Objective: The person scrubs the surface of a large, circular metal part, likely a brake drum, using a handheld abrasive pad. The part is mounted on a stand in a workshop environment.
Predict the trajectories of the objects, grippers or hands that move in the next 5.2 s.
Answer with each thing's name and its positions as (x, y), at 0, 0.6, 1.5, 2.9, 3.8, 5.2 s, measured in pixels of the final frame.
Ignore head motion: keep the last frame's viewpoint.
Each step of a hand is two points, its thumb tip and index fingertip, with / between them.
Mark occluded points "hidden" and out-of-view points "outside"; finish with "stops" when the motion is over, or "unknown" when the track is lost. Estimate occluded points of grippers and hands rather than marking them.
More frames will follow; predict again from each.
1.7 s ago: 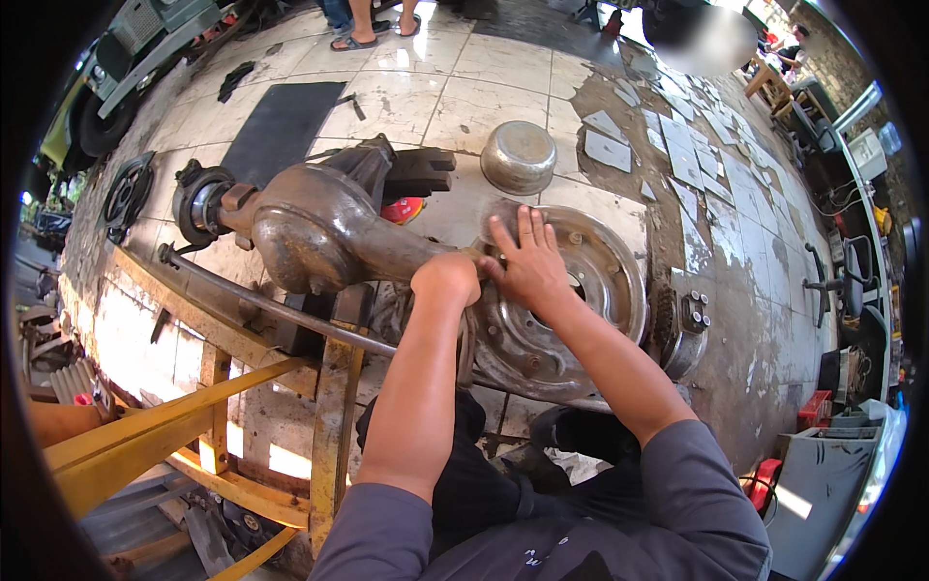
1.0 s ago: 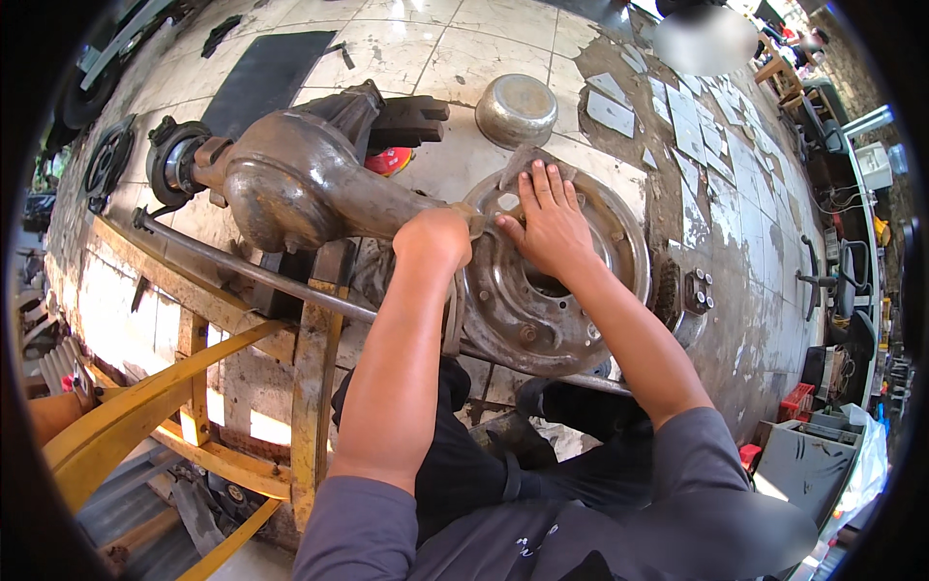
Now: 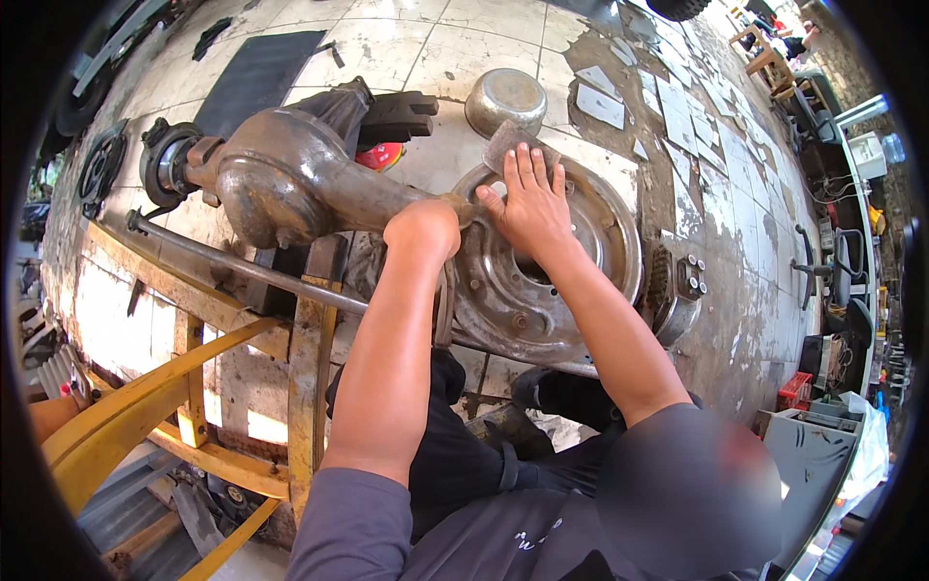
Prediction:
small brown abrasive pad: (517, 150) (514, 146) (503, 148) (513, 150) (499, 155) hidden

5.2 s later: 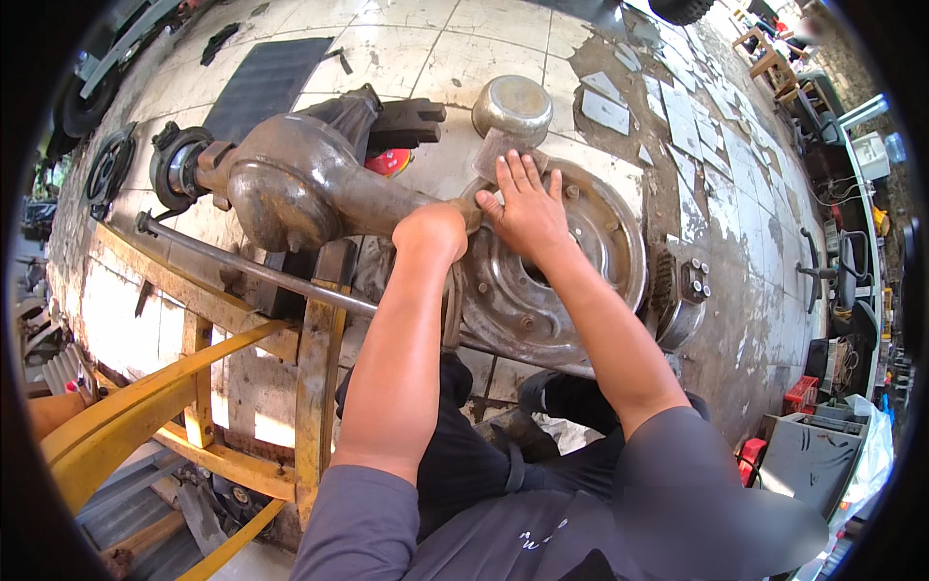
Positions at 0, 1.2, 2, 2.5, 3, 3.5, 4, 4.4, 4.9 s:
small brown abrasive pad: hidden (555, 140) (542, 149) (543, 148) (549, 152) (558, 149) (541, 185) (538, 181) (541, 193)

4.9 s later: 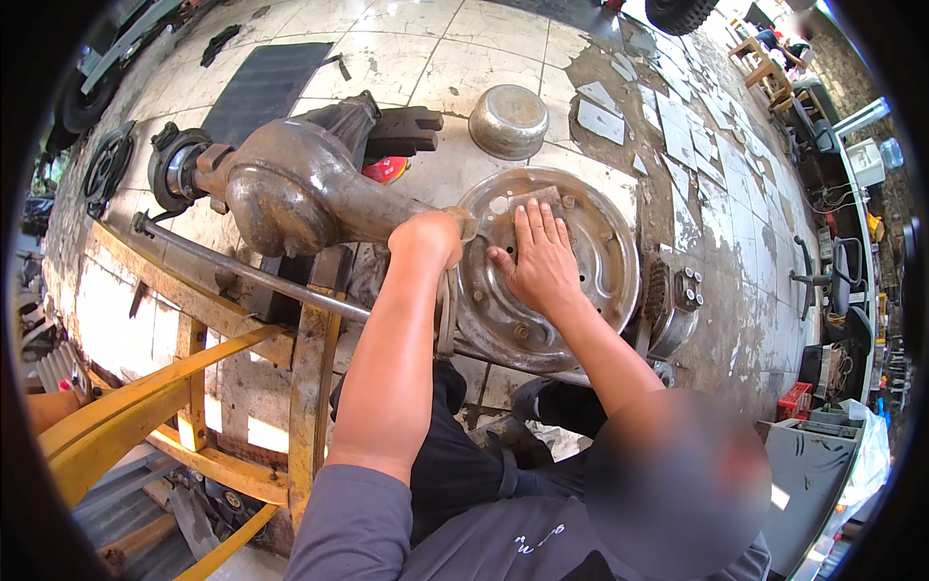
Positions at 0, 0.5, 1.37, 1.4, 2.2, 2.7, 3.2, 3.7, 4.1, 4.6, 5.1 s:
small brown abrasive pad: (536, 202) (528, 192) (528, 197) (527, 194) (520, 198) (519, 193) (524, 199) (530, 192) (533, 193) (536, 204) (534, 194)
right hand: (493, 244)/(525, 203) (488, 226)/(519, 191) (490, 242)/(513, 207) (489, 233)/(512, 200) (487, 236)/(509, 200) (487, 230)/(509, 195) (484, 235)/(511, 200) (480, 227)/(518, 193) (481, 230)/(521, 196) stops

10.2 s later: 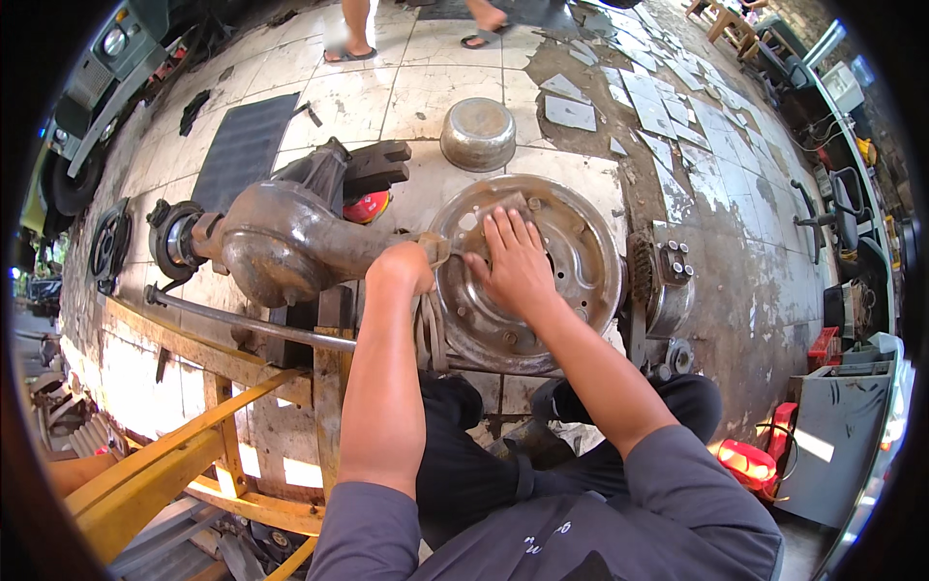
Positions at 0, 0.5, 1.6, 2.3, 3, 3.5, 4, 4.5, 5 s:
small brown abrasive pad: (504, 208) (509, 215) (509, 212) (495, 206) (494, 237) (521, 297) stops
long folded abrasive cloth strip: (430, 306) (432, 304) (438, 304) (439, 305) (425, 308) (462, 280) (472, 283) (449, 276) (428, 276)
left hand: (429, 287)/(411, 284) (431, 287)/(414, 281) (436, 283)/(418, 274) (436, 285)/(418, 274) (427, 289)/(414, 283) (488, 201)/(478, 190) (507, 215)/(511, 207) (475, 202)/(475, 197) (435, 207)/(425, 207)
right hand: (472, 256)/(493, 216) (473, 257)/(500, 213) (477, 256)/(498, 215) (466, 252)/(485, 210) (505, 267)/(498, 247) (527, 329)/(521, 312) unknown

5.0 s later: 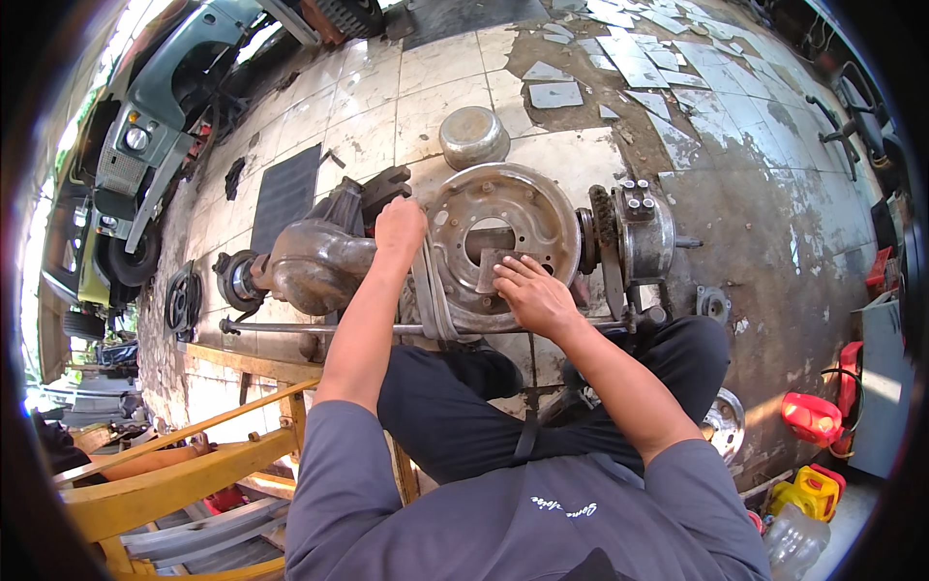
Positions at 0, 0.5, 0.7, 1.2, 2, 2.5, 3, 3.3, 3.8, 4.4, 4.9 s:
long folded abrasive cloth strip: (430, 269) (453, 266) (451, 267) (453, 268) (450, 283) (447, 282) (453, 278) (433, 270) (460, 257) (455, 259) (471, 275)
left hand: (421, 213)/(416, 215) (470, 208)/(467, 203) (463, 223)/(458, 216) (457, 216)/(452, 213) (448, 232)/(443, 224) (465, 221)/(460, 200) (464, 227)/(462, 205) (432, 202)/(430, 195) (473, 189)/(475, 163) (465, 198)/(457, 170) (470, 232)/(464, 207)

